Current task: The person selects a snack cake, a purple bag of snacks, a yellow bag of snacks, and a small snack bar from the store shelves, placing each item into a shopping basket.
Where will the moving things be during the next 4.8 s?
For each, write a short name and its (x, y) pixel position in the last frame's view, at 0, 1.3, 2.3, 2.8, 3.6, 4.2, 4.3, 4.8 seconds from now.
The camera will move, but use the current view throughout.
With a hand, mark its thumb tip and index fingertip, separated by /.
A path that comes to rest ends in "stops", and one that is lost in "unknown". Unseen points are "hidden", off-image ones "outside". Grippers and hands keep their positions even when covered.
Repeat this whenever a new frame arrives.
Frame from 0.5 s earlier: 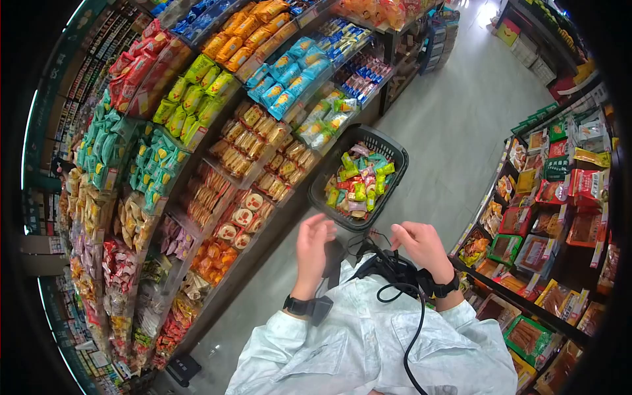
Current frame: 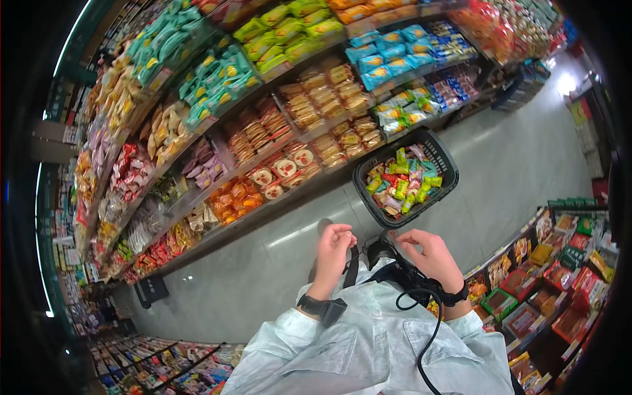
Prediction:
lime-green snack cake packet: (324, 28) (324, 28) (314, 34) (280, 95) (298, 235) (409, 151) stops
left hand: (348, 232)/(350, 227) (261, 144)/(264, 140) (298, 40)/(289, 36) (263, 112)/(260, 101) (294, 260)/(302, 248) (401, 242)/(389, 198) (408, 253)/(403, 216) (362, 255)/(365, 249)
right hand: (407, 245)/(403, 241) (304, 101)/(302, 97) (325, 33)/(328, 24) (284, 84)/(286, 74) (285, 231)/(288, 213) (443, 289)/(448, 279) (449, 291)/(453, 282) (421, 276)/(423, 265)

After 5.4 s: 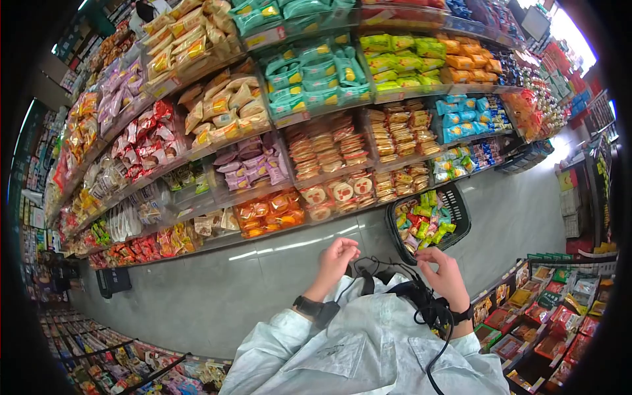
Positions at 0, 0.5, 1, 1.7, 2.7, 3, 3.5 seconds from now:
small tan snack bar packet: hidden hidden (406, 121) (409, 122) (398, 255) (458, 252) hidden
left hand: (353, 247)/(356, 245) (323, 222)/(326, 221) (374, 158)/(372, 156) (389, 157)/(384, 150) (392, 274)/(388, 261) (448, 267)/(442, 252) (474, 231)/(471, 228)
right hand: (422, 263)/(421, 253) (406, 204)/(405, 195) (405, 125)/(405, 114) (411, 132)/(406, 112) (412, 251)/(413, 237) (469, 253)/(476, 235) (505, 267)/(505, 258)

